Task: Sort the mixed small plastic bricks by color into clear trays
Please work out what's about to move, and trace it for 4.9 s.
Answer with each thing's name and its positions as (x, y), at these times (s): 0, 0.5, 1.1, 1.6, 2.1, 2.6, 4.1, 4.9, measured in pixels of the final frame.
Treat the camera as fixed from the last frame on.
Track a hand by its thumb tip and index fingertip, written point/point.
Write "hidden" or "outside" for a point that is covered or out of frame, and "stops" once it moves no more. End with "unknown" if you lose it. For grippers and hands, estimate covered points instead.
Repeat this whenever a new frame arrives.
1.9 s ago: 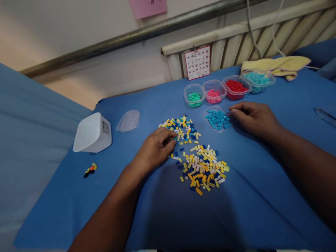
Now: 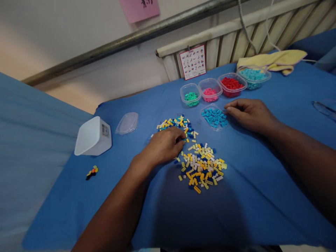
left hand: (182, 143)/(185, 141) (182, 146)/(189, 145) (185, 145)/(190, 145) (183, 138)/(189, 136) (196, 124)/(197, 123) (195, 113)/(199, 113) (184, 136)/(187, 134) (184, 132)/(188, 131)

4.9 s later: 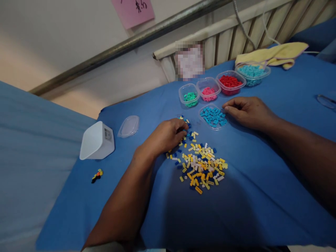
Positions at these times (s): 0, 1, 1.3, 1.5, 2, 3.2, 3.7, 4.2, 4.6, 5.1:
pile of mostly yellow and white bricks: (203, 167) (203, 167) (203, 167) (203, 167) (203, 167) (207, 170) (209, 170) (205, 170) stops
left hand: (184, 133)/(189, 132) (210, 105)/(211, 107) (207, 107)/(211, 106) (193, 109)/(197, 107) (170, 140)/(174, 141) (216, 169)/(206, 139) (242, 206)/(230, 158) (170, 143)/(175, 142) (170, 144)/(174, 143) (170, 150)/(174, 151)

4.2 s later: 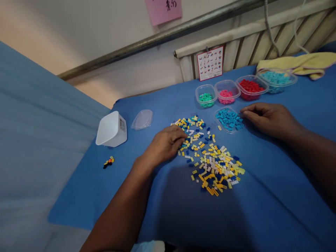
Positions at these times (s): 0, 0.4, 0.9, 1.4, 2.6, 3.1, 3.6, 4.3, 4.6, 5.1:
left hand: (183, 138)/(188, 139) (183, 139)/(186, 140) (182, 146)/(185, 147) (185, 148)/(186, 150) (219, 112)/(226, 110) (167, 132)/(169, 133) (171, 145)/(174, 145) (178, 142)/(179, 144) (176, 144)/(181, 145) (182, 144)/(182, 147)

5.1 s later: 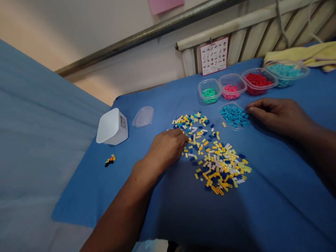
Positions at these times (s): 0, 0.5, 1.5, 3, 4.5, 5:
left hand: (184, 142)/(184, 145) (189, 136)/(190, 137) (235, 119)/(239, 117) (186, 130)/(189, 131) (203, 136)/(194, 119) (214, 138)/(207, 119)

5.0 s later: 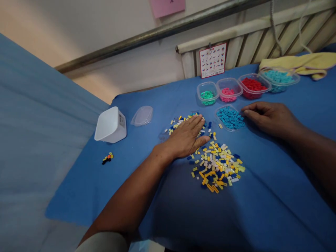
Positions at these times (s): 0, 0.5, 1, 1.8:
pile of mixed blue, yellow and white bricks: (189, 130) (187, 130) (182, 133) (174, 138)
left hand: (211, 139)/(204, 120) (213, 145)/(203, 122) (214, 151)/(204, 125) (192, 141)/(211, 126)
right hand: (244, 113)/(241, 113) (244, 113)/(243, 112) (216, 138)/(206, 131) (217, 143)/(210, 143)

